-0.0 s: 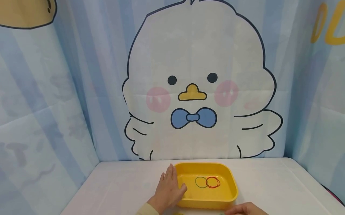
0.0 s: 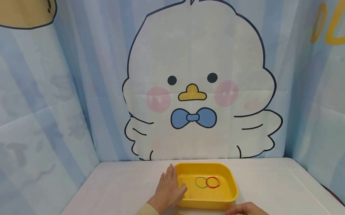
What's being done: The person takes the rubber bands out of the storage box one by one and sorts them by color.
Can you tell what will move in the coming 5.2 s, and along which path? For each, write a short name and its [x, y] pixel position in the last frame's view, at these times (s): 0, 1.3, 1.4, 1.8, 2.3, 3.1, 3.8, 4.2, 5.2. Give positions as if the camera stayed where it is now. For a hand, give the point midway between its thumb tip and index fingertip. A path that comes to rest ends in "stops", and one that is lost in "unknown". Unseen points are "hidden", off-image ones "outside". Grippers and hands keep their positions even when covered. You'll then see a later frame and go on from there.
right hand: outside [234, 203] [234, 201] [228, 189] [219, 178] [211, 173] [210, 176] [210, 178] [208, 182]

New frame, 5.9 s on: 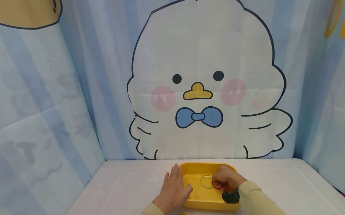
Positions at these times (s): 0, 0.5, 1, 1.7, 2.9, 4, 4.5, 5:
green rubber band: [207, 182] [207, 182] [207, 182] [206, 182] [208, 182] [211, 183] [215, 189] [219, 199]
right hand: [214, 181] [214, 180] [214, 182] [215, 181] [211, 176] [215, 175] [218, 180] [223, 192]

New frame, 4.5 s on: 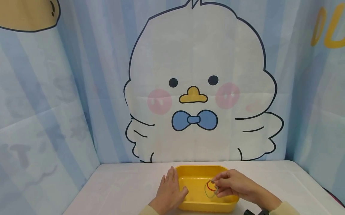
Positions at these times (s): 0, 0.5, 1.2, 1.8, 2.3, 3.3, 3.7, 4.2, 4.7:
green rubber band: [210, 190] [214, 200] [218, 214] outside outside hidden hidden hidden hidden
right hand: [213, 181] [218, 193] [222, 212] outside outside [241, 191] [229, 179] [223, 178] [224, 177]

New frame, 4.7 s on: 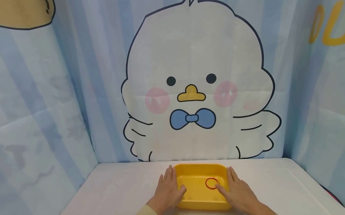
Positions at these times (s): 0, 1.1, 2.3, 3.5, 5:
left hand: [180, 176] [191, 169] [201, 177] [208, 182] [208, 180]

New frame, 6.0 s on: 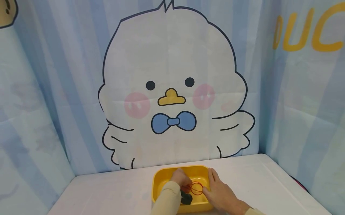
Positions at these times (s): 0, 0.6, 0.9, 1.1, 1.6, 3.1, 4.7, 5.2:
red rubber band: [196, 186] [197, 185] [197, 184] [196, 181] [196, 176] [182, 204] hidden hidden
left hand: [192, 183] [194, 182] [195, 178] [195, 176] [193, 171] [181, 196] unknown

